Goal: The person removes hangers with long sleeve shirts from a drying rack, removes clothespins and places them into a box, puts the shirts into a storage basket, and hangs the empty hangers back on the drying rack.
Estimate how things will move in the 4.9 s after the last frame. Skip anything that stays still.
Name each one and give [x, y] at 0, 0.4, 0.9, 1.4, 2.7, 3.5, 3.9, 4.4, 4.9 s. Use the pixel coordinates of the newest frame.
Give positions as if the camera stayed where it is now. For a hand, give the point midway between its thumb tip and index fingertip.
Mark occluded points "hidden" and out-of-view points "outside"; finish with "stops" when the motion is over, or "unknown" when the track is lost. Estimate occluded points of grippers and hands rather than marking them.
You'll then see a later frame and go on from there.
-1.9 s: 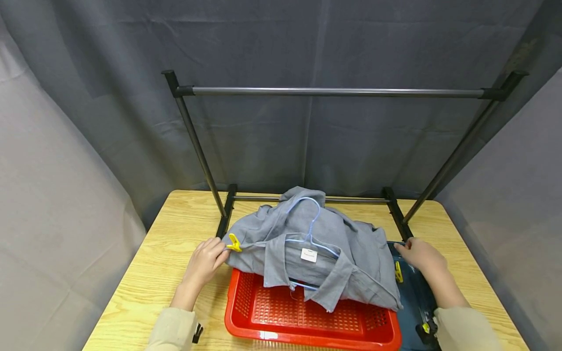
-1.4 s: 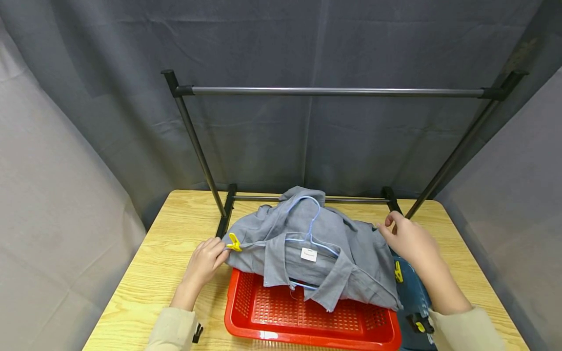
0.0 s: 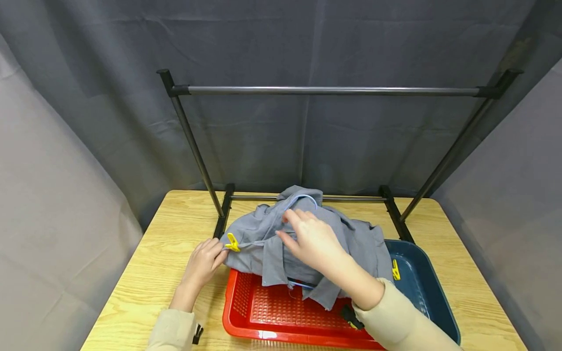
yellow clothespin: [232, 243] [232, 243] [232, 243] [232, 243] [233, 239] [235, 238] [238, 232] [248, 222] [275, 204]
right hand: [290, 228] [266, 231] [250, 237] [243, 241] [244, 241] [245, 235] [247, 228] [257, 219] [285, 204]

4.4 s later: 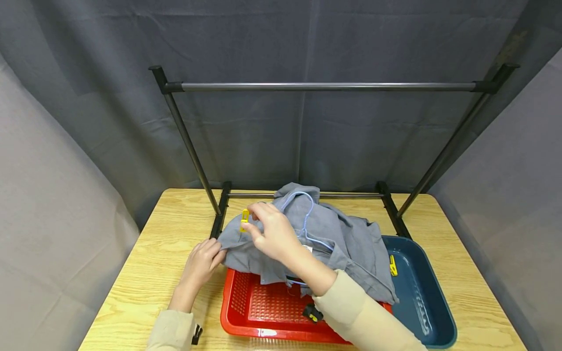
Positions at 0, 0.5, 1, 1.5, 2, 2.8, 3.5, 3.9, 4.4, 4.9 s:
yellow clothespin: [245, 220] [272, 202] [319, 188] [357, 191] [383, 209] [404, 239] [408, 260] [408, 270] [407, 282] [403, 291]
right hand: [254, 217] [282, 201] [327, 187] [364, 192] [389, 208] [409, 235] [414, 255] [413, 266] [410, 273] [402, 279]

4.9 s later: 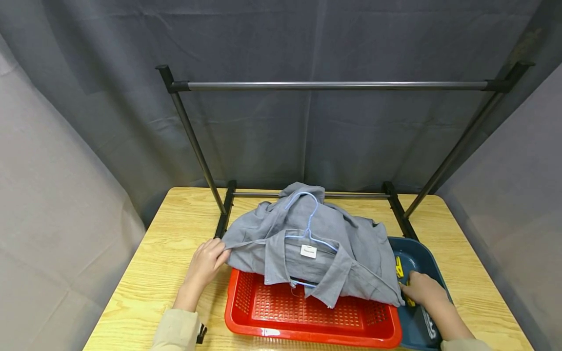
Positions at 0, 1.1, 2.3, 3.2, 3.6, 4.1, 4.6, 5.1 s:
left hand: [235, 251] [236, 251] [236, 251] [239, 249] [261, 244] [279, 241] [286, 240] [294, 238]
right hand: [408, 282] [409, 279] [352, 250] [347, 254] stops

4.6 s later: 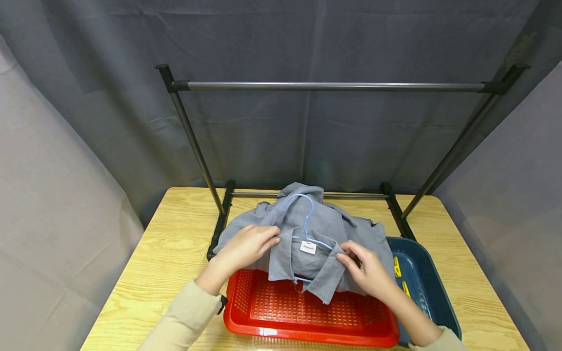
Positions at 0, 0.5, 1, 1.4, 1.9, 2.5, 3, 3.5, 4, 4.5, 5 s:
light blue wire hanger: [306, 238] [304, 236] [304, 236] [305, 238] [301, 236] [297, 235] [293, 232] [289, 229] [287, 226] [283, 222] [277, 219]
gray long sleeve shirt: [310, 251] [310, 249] [310, 249] [310, 249] [309, 250] [309, 249] [306, 246] [304, 242] [304, 241] stops
left hand: [285, 240] [293, 238] [294, 238] [295, 237] [293, 234] [290, 233] [284, 230] [279, 228] [279, 226] [276, 224] [274, 221]
right hand: [344, 254] [342, 254] [340, 252] [334, 251] [344, 256] [349, 259] [357, 262] [365, 257] [368, 255] [371, 252] [373, 249]

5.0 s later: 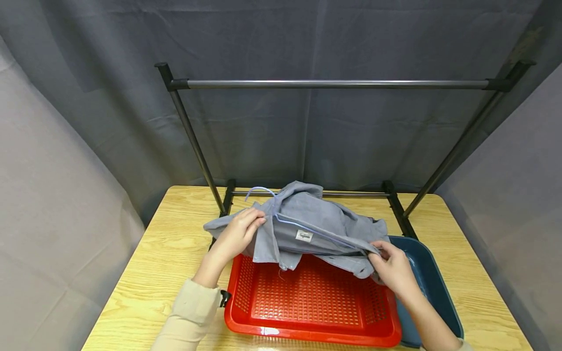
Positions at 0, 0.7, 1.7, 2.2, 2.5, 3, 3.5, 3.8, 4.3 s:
right hand: [374, 248] [373, 247] [348, 251] [334, 264] [327, 270] [333, 268] [362, 244] [359, 237] [346, 239]

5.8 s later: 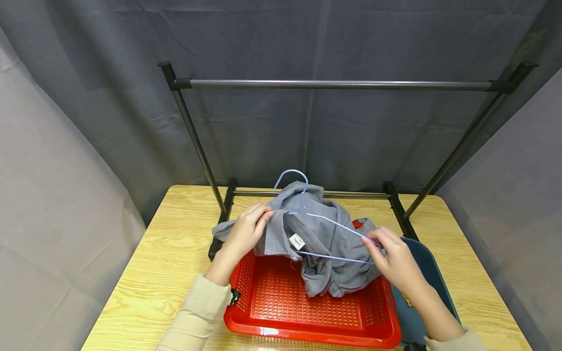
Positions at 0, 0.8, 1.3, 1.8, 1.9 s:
light blue wire hanger: [304, 213] [330, 207] [345, 205] [357, 203] [360, 204]
left hand: [281, 213] [277, 210] [273, 209] stops
right hand: [370, 242] [395, 240] [410, 238] [420, 238] [423, 238]

